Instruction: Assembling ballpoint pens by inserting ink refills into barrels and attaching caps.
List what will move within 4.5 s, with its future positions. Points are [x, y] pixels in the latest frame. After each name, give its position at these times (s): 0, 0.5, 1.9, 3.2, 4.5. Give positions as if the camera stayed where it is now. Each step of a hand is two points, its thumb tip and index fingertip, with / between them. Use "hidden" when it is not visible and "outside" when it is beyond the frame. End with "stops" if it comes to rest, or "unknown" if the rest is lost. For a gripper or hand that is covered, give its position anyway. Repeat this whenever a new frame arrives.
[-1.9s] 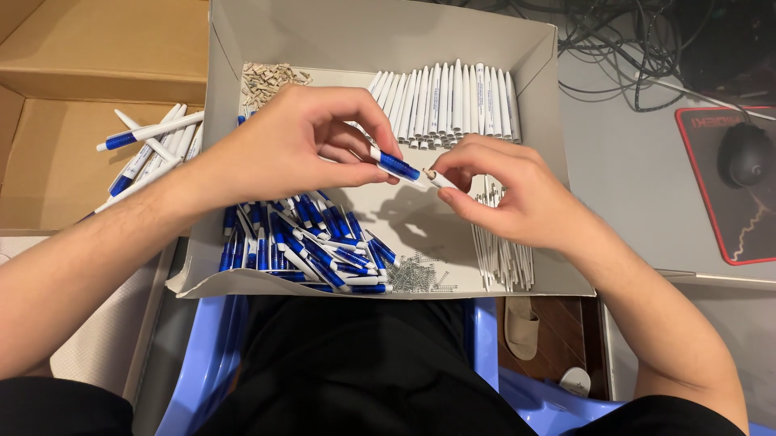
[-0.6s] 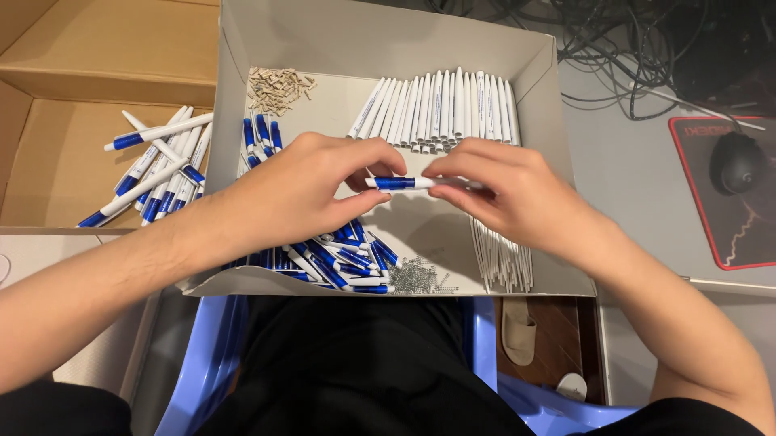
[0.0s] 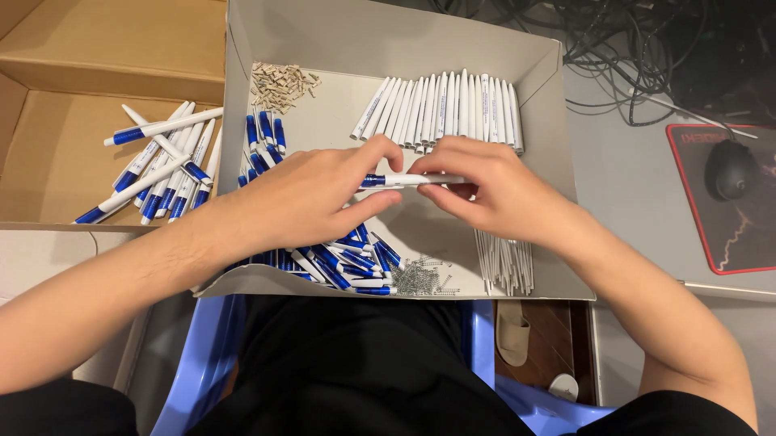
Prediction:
white pen barrel: [434, 180] [421, 185] [424, 191] [420, 201] [418, 201]
left hand: [394, 199]/[392, 174] [382, 191]/[393, 180] [394, 198]/[392, 199] stops
right hand: [422, 191]/[410, 179] [428, 196]/[412, 173] [434, 200]/[425, 187] [431, 201]/[440, 219] [429, 196]/[439, 216]

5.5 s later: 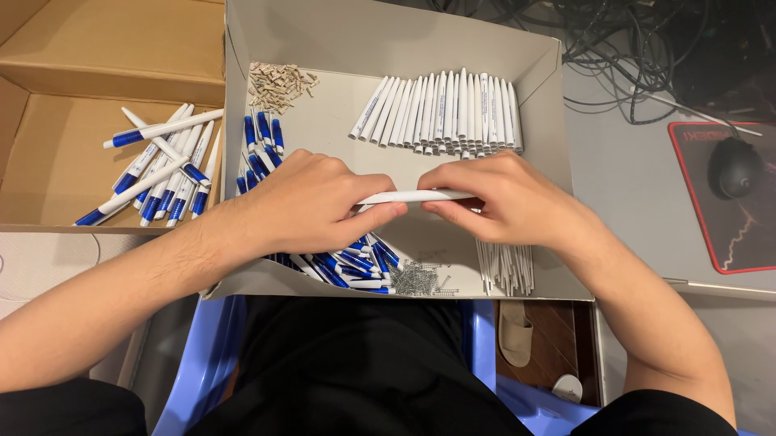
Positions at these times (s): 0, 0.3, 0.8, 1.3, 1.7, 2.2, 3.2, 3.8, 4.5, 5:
white pen barrel: [418, 195] [415, 200] [416, 200] [416, 191] [416, 182] [412, 178] [142, 140] [166, 144] [202, 150] [202, 150]
blue pen cap with white clip: hidden hidden hidden hidden [354, 165] [380, 169] hidden hidden hidden hidden
left hand: [390, 205]/[382, 206] [390, 206]/[391, 199] [396, 209]/[386, 202] [389, 199]/[384, 195] [403, 164]/[403, 152] [435, 190]/[436, 97] [130, 154]/[119, 157] [319, 171]/[313, 171] [425, 253]/[419, 256] [431, 253]/[426, 254]
right hand: [427, 199]/[422, 202] [427, 196]/[454, 217] [429, 198]/[439, 215] [430, 191]/[422, 197] [429, 196]/[433, 198] [436, 197]/[446, 203] [461, 200]/[493, 218] [469, 213]/[495, 221] [466, 221]/[484, 224] [460, 225]/[480, 229]

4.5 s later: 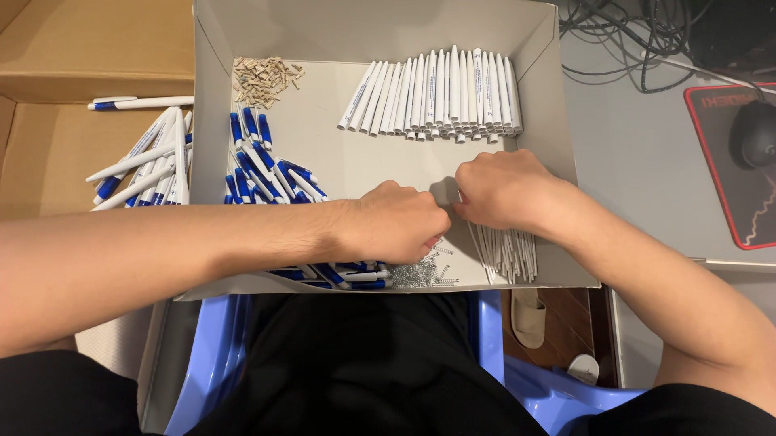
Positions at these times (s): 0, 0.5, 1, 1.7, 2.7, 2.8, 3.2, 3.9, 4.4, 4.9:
small metal spring: hidden hidden hidden hidden [388, 156] [391, 159] [393, 165] [397, 155] [406, 173] hidden
thin white ink refill: hidden hidden hidden hidden [402, 171] [403, 171] [400, 173] [403, 161] [409, 176] [404, 188]
left hand: [422, 240]/[416, 243] [427, 240]/[422, 241] [434, 230]/[436, 231] [441, 221]/[443, 231] [380, 151]/[379, 148] [384, 155]/[383, 151] [385, 164]/[389, 160] [387, 159]/[392, 144] [397, 171]/[395, 172] [385, 166]/[379, 170]
right hand: [463, 205]/[483, 207] [457, 210]/[479, 212] [463, 205]/[478, 211] [466, 191]/[468, 200] [408, 185]/[409, 171] [410, 183]/[412, 169] [405, 185]/[409, 172] [402, 174]/[409, 164] [403, 185]/[421, 179] [405, 193]/[405, 192]

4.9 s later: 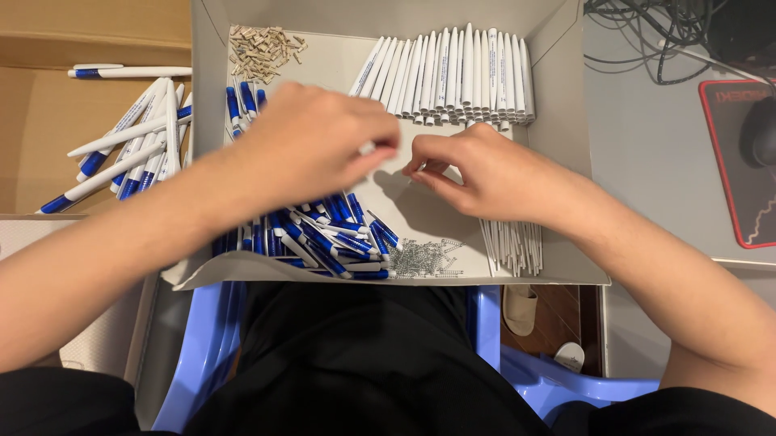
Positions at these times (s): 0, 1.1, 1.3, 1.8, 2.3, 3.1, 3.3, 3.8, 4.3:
small metal spring: hidden [422, 160] [423, 150] [428, 124] [409, 119] [425, 130] hidden hidden hidden
thin white ink refill: [415, 176] [416, 171] [422, 166] [432, 136] [424, 128] [451, 139] [454, 139] [472, 132] [451, 145]
white pen barrel: [366, 67] [366, 67] [366, 71] [361, 43] [333, 47] [355, 81] [356, 89] [381, 133] [390, 149]
left hand: [396, 151]/[388, 155] [355, 88]/[335, 82] [358, 96]/[339, 93] [335, 86]/[321, 80] [366, 96]/[363, 74] [393, 125]/[394, 117] [395, 126]/[397, 119] [384, 143]/[394, 118] [383, 156]/[390, 152]
right hand: [416, 181]/[416, 180] [414, 176]/[403, 175] [418, 169]/[413, 174] [429, 146]/[439, 164] [429, 138]/[419, 145] [426, 146]/[411, 128] [419, 149]/[411, 128] [436, 135]/[433, 128] [447, 143]/[418, 121]

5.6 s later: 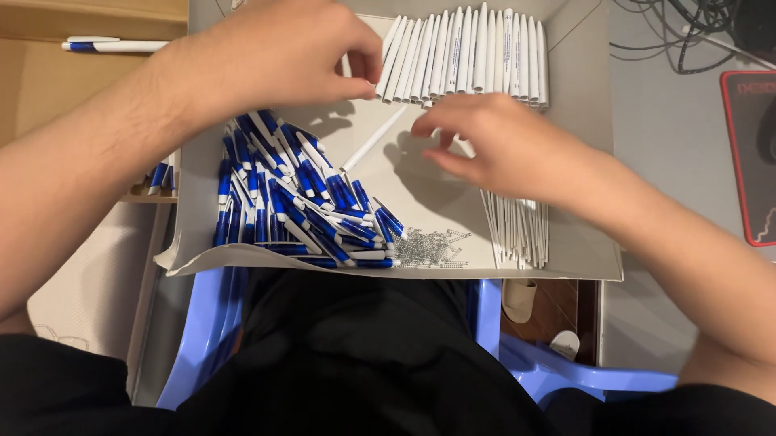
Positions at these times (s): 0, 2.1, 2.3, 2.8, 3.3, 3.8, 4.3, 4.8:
white pen barrel: [373, 139] [435, 146] stops
small beige plastic insert: hidden hidden [427, 100] [430, 120] [442, 130] stops
left hand: [372, 91]/[365, 87] [398, 56]/[398, 56] [421, 103]/[421, 103] [430, 128]/[442, 110] [438, 128]/[441, 129] [439, 130]/[445, 127] [441, 129]/[447, 123] [444, 132]/[445, 131]
right hand: [429, 157]/[417, 138] [435, 156]/[433, 150] [435, 157]/[445, 154] [434, 157]/[446, 158] [435, 159]/[436, 152] stops

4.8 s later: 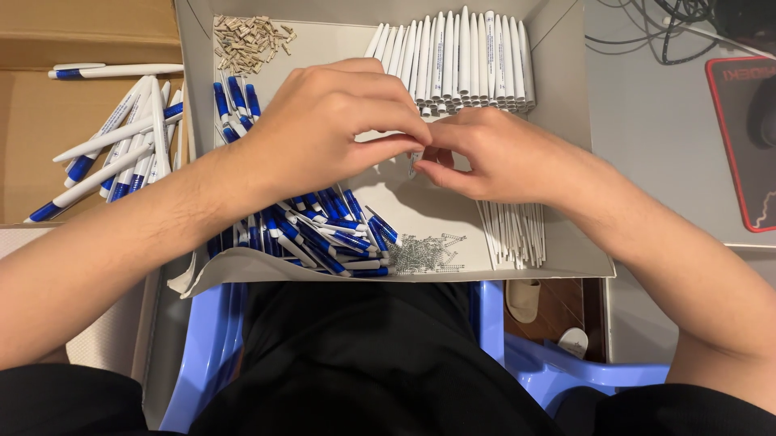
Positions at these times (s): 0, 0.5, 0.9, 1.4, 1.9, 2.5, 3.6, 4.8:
blue pen cap with white clip: hidden hidden hidden hidden hidden hidden [304, 155] [383, 121]
left hand: [424, 142]/[425, 141] [416, 150]/[430, 136] [422, 154]/[426, 149] [420, 142]/[424, 141] [424, 142]/[428, 140] [424, 150]/[429, 146] [303, 160]/[300, 165] [367, 131]/[386, 116]
right hand: [420, 170]/[416, 159] [422, 169]/[417, 161] [421, 170]/[422, 165] [423, 170]/[424, 162] [423, 170]/[420, 162] [423, 171]/[423, 166] [422, 169]/[427, 167] [433, 169]/[462, 170]

